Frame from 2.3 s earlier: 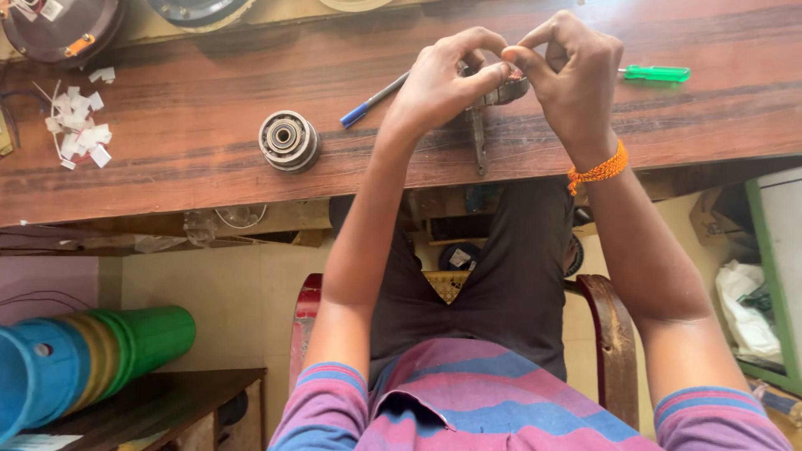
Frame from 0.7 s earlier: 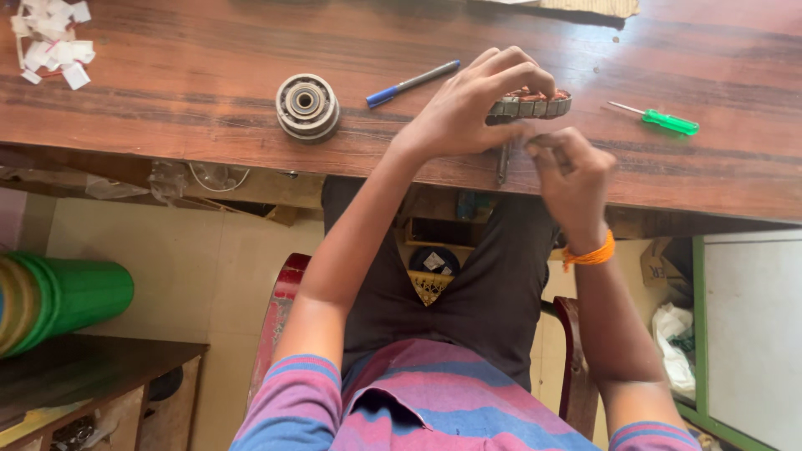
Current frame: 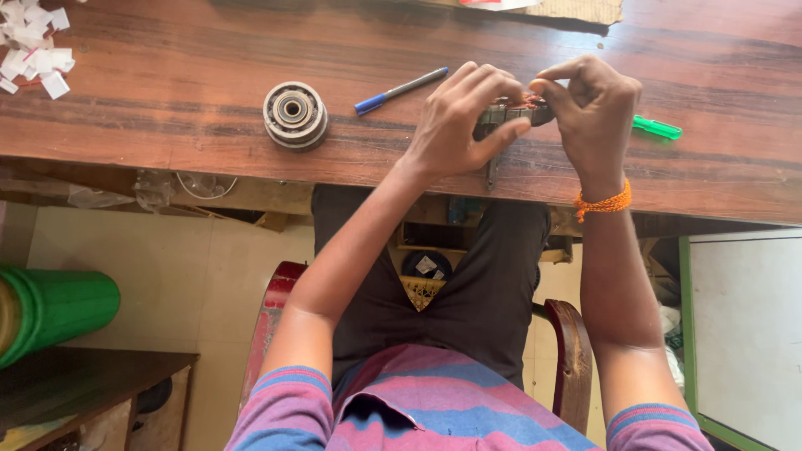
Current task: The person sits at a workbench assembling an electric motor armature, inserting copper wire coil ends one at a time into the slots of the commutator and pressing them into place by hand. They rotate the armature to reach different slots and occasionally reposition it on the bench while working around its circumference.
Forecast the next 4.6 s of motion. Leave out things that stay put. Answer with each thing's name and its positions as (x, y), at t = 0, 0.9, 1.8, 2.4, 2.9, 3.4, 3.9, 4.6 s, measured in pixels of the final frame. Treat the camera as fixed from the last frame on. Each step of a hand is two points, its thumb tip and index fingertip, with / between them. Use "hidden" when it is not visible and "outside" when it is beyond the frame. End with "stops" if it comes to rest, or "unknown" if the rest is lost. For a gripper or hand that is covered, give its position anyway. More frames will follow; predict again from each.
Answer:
left hand: (531, 120)/(520, 88) (522, 123)/(526, 95) (536, 94)/(528, 63) (505, 106)/(517, 99) (525, 131)/(527, 98) (540, 96)/(529, 77) (494, 104)/(507, 101) (524, 142)/(524, 105)
right hand: (538, 77)/(544, 73) (516, 152)/(520, 153) (545, 66)/(556, 66) (509, 141)/(519, 144) (565, 119)/(572, 117) (547, 77)/(556, 74) (518, 125)/(527, 122) (538, 169)/(553, 150)

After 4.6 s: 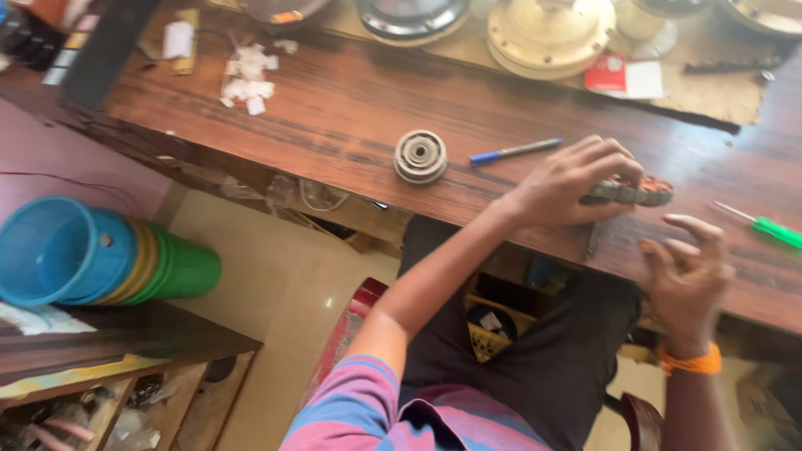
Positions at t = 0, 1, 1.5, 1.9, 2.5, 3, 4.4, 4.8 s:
copper-wound motor armature with shaft: (622, 190) (632, 178) (632, 178) (631, 178) (632, 175) (615, 171) (635, 170) (633, 174)
left hand: (634, 210)/(642, 175) (661, 166)/(657, 157) (622, 188)/(639, 168) (632, 198)/(639, 168) (650, 186)/(642, 158) (611, 164)/(624, 162) (663, 168)/(646, 155) (631, 137)/(640, 156)
right hand: (643, 240)/(664, 225) (671, 156)/(689, 159) (620, 203)/(625, 207) (642, 209)/(641, 206) (657, 146)/(661, 147) (629, 188)/(641, 181) (667, 143)/(668, 143) (674, 147)/(685, 153)

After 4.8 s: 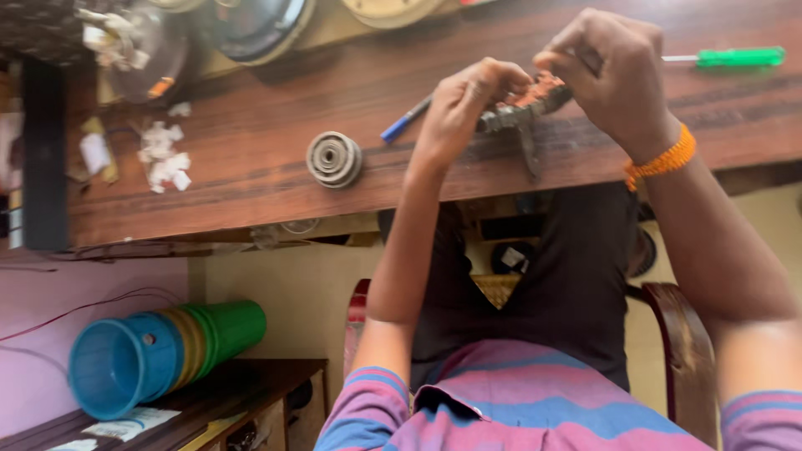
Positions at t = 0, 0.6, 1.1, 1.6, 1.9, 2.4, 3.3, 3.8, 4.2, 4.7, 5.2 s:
copper-wound motor armature with shaft: (521, 105) (527, 102) (522, 101) (524, 101) (524, 99) (528, 101) (530, 100) (533, 101) (527, 100) (537, 100) (536, 91)
left hand: (497, 73)/(524, 82) (540, 82)/(542, 78) (508, 103)/(510, 98) (499, 108)/(514, 100) (519, 122)/(522, 94) (542, 116)/(531, 87) (547, 99)/(536, 74) (540, 85)/(542, 78) (532, 112)/(538, 84) (558, 119)/(545, 82) (562, 79)/(544, 54)
right hand: (548, 59)/(563, 59) (554, 57)/(567, 54) (535, 113)/(548, 104) (523, 129)/(528, 122) (527, 143)/(530, 139) (578, 102)/(588, 99) (557, 53)/(568, 55) (555, 66)/(579, 68) (540, 136)/(551, 140) (585, 90)/(596, 91) (562, 53)/(584, 54)

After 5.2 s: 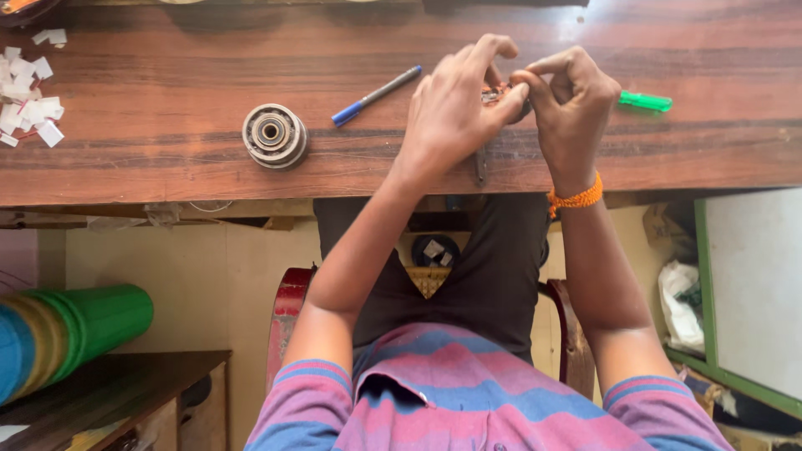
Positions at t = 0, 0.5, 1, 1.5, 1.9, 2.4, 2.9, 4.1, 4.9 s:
left hand: (518, 94)/(504, 67) (477, 114)/(482, 108) (498, 136)/(498, 96) (486, 140)/(490, 100) (497, 121)/(488, 78) (465, 111)/(472, 105) (499, 139)/(473, 110) (489, 101)/(493, 91) (505, 131)/(475, 108)
right hand: (518, 68)/(536, 73) (490, 143)/(503, 151) (508, 155)/(521, 155) (503, 119)/(513, 117) (486, 87)/(506, 81) (483, 132)/(499, 132) (501, 158)/(507, 161) (504, 76)/(520, 78) (519, 147)/(529, 138)

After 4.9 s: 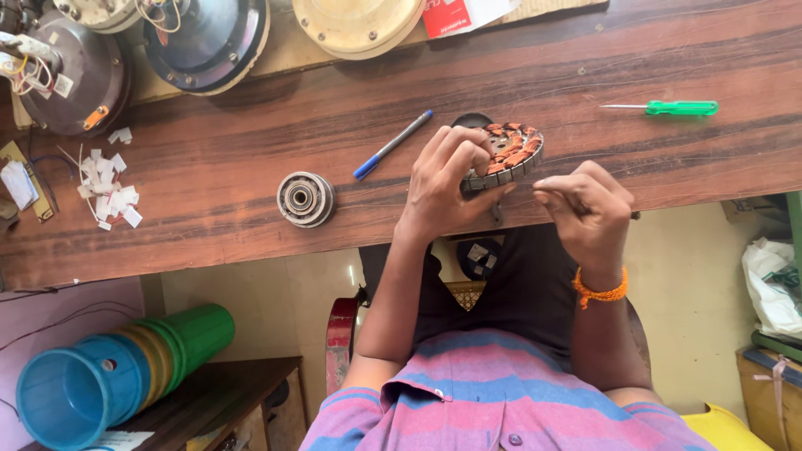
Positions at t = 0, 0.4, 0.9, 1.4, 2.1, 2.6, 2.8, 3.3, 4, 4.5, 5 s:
left hand: (513, 183)/(479, 168) (510, 189)/(478, 172) (506, 155)/(503, 134) (472, 182)/(481, 170) (507, 190)/(479, 167) (514, 171)/(484, 154) (510, 152)/(503, 129) (475, 178)/(488, 165) (510, 186)/(478, 169) (516, 160)/(489, 149) (479, 178)/(486, 164)
right hand: (533, 189)/(541, 181) (507, 153)/(512, 148) (510, 133)/(531, 130) (492, 200)/(497, 200) (511, 169)/(518, 165) (501, 131)/(516, 124) (509, 118)/(533, 114) (492, 198)/(499, 196) (532, 177)/(538, 170) (513, 124)/(524, 120) (497, 192)/(508, 190)

